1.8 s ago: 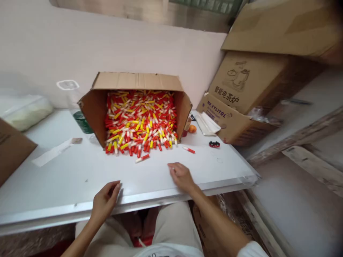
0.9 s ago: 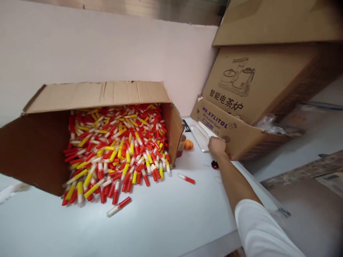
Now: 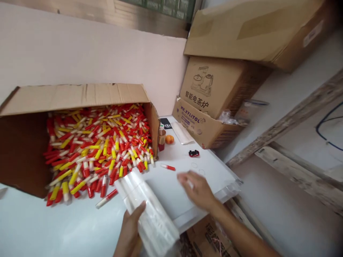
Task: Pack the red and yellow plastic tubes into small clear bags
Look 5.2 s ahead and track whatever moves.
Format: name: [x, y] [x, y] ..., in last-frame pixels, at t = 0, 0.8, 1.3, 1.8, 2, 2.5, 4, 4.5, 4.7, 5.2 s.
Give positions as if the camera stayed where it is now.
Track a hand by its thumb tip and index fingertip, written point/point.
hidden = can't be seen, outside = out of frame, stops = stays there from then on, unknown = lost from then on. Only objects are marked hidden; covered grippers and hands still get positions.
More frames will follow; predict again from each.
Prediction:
stack of clear plastic bags: [147, 213] hidden hidden [132, 210] [134, 218] [135, 219] [96, 250] outside outside outside
narrow whitish stack of plastic bags: [183, 133] [188, 120] [181, 123] [182, 133] stops
small red and black toy car: [194, 153] [194, 153] [194, 153] [192, 154] [192, 149] [191, 145] stops
right hand: [179, 180]/[174, 177] [189, 130]/[193, 126] [184, 132]/[190, 126] [190, 148]/[195, 144] [190, 149]/[195, 142] [192, 168]/[197, 162] outside outside outside [159, 247]/[161, 222]

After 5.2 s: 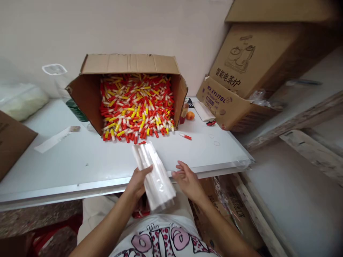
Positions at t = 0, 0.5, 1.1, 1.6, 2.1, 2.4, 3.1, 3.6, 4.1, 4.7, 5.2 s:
stack of clear plastic bags: [154, 176] [165, 175] [168, 164] [204, 139] stops
small clear plastic bag: hidden hidden hidden hidden [206, 133] [166, 152] [145, 158] [130, 155] [112, 160] [108, 171] [115, 175]
red and white plastic tube: [185, 136] [185, 136] [164, 140] [145, 143] stops
left hand: [155, 167]/[154, 165] [165, 165]/[163, 163] [170, 155]/[167, 153] [179, 158]/[178, 151] [172, 146]/[170, 142] [159, 142]/[159, 143] [135, 144]/[137, 148] [131, 155]/[131, 150] [119, 154]/[122, 153] [101, 161]/[103, 163] [110, 166]/[117, 168]
right hand: [175, 173]/[177, 164] [183, 143]/[185, 138] [171, 147]/[171, 143] [208, 135]/[208, 134] [210, 129]/[207, 131] [175, 149]/[175, 153] [150, 158]/[150, 158] [126, 149]/[128, 155] unknown

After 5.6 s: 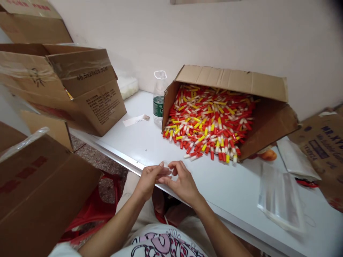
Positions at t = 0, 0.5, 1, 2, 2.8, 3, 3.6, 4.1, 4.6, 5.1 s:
small clear plastic bag: [169, 173] [154, 170] [156, 156] [158, 156] [157, 155] [157, 156] [156, 156] stops
red and white plastic tube: [197, 157] [197, 157] [202, 167] [167, 175] [164, 168] [165, 167] [161, 162] [153, 155] stops
red and white plastic tube: [190, 155] [190, 155] [190, 155] [190, 155] [190, 155] [190, 155] [190, 155] [189, 155] [181, 163] [182, 161]
left hand: [166, 163]/[167, 172] [151, 172]/[149, 160] [148, 170]/[147, 165] [163, 172]/[163, 166] [163, 177]/[165, 169] [164, 179]/[166, 169] [162, 180]/[165, 170] [154, 173]/[154, 168] [158, 171]/[156, 165] [158, 170]/[157, 165]
right hand: [163, 176]/[168, 169] [159, 175]/[153, 174] [203, 168]/[200, 166] [169, 180]/[164, 170] [167, 179]/[163, 177] [167, 170]/[165, 164] [160, 166]/[164, 163] [185, 161]/[184, 155] [185, 166]/[183, 163] [176, 141]/[178, 135]

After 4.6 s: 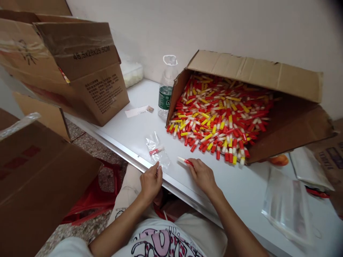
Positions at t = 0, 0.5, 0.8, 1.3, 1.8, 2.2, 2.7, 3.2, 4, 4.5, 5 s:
small clear plastic bag: [157, 151] [157, 151] [157, 149] [159, 151] [164, 151] [162, 155] [156, 150] [157, 149] stops
red and white plastic tube: [156, 151] [157, 151] [157, 149] [159, 151] [165, 152] [163, 155] [156, 150] [156, 147] [161, 150] stops
red and white plastic tube: [185, 161] [186, 160] [187, 159] [188, 156] [188, 156] [188, 156] [188, 156] [186, 157] [167, 168] [162, 167] [166, 165]
yellow and white plastic tube: hidden hidden [182, 143] [170, 162] [168, 158] [165, 159] [158, 153] [158, 151] [162, 153] stops
left hand: [160, 168]/[158, 162] [160, 167]/[159, 161] [161, 166]/[159, 160] [166, 169]/[166, 161] [167, 173]/[171, 166] [166, 177]/[170, 166] [158, 168]/[158, 162] [158, 166]/[158, 160] [166, 171]/[167, 162] [161, 170]/[164, 162] [165, 170]/[167, 163]
right hand: [189, 165]/[187, 162] [181, 137]/[183, 132] [182, 149]/[180, 146] [174, 175]/[167, 166] [169, 163]/[171, 158] [165, 162]/[169, 159] [181, 135]/[181, 131] [190, 160]/[191, 161] [171, 173]/[167, 168] [169, 173]/[164, 163] [169, 170]/[170, 170]

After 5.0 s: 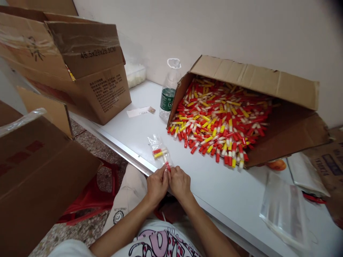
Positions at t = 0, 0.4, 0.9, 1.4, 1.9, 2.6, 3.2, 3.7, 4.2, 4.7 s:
small clear plastic bag: [159, 152] [162, 153] [159, 153] [161, 153] [161, 152] [161, 153] [166, 155] [164, 154] [163, 154] [161, 153]
red and white plastic tube: [167, 165] [171, 163] [168, 162] [163, 161] [160, 154] [161, 154] [169, 158] [167, 159] [165, 158] [161, 155]
yellow and white plastic tube: hidden hidden hidden hidden hidden [183, 131] [173, 172] [171, 164] [166, 161] [162, 158]
left hand: [166, 171]/[168, 164] [168, 173]/[171, 165] [166, 173]/[168, 164] [166, 176]/[169, 166] [157, 169]/[157, 162] [159, 168]/[159, 162] [169, 170]/[169, 163] [168, 175]/[169, 165] [165, 177]/[169, 166] [163, 170]/[161, 162]
right hand: [169, 170]/[170, 171] [173, 171]/[172, 175] [172, 170]/[169, 160] [167, 165]/[168, 164] [170, 160]/[168, 153] [186, 134]/[182, 132] [177, 175]/[172, 170] [171, 173]/[169, 170] [167, 164]/[169, 158] [181, 152]/[181, 151]

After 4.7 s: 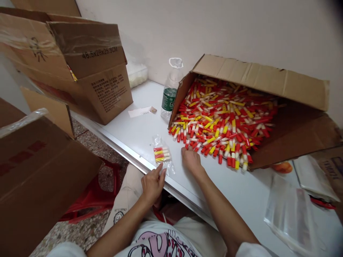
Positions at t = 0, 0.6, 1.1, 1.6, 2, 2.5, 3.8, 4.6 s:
small clear plastic bag: [162, 154] [164, 154] [164, 156] [164, 157] [165, 160] [164, 167] [165, 170] [169, 159]
red and white plastic tube: [161, 149] [163, 150] [163, 153] [162, 152] [164, 154] [162, 160] [162, 161] [169, 146]
red and white plastic tube: [162, 156] [165, 157] [165, 159] [165, 159] [165, 162] [164, 167] [163, 169] [169, 156]
yellow and white plastic tube: [161, 153] [164, 153] [164, 156] [164, 155] [165, 158] [163, 164] [163, 165] [169, 151]
yellow and white plastic tube: [163, 159] [166, 160] [167, 162] [166, 163] [166, 166] [165, 170] [164, 174] [169, 162]
red and white plastic tube: [186, 146] [176, 178] [173, 175] [170, 170] [166, 172] [166, 174] [165, 179] [169, 168]
left hand: [164, 171]/[162, 163] [168, 168]/[169, 163] [169, 177]/[170, 167] [167, 176]/[169, 168] [162, 175]/[159, 174] [166, 178]/[160, 187] [165, 181]/[166, 187] [169, 176]/[171, 180]
right hand: [183, 153]/[182, 152] [179, 188]/[173, 185] [176, 179]/[171, 169] [172, 175]/[170, 176] [170, 177]/[168, 179] [172, 176]/[170, 188] [176, 176]/[176, 188] [180, 174]/[180, 184]

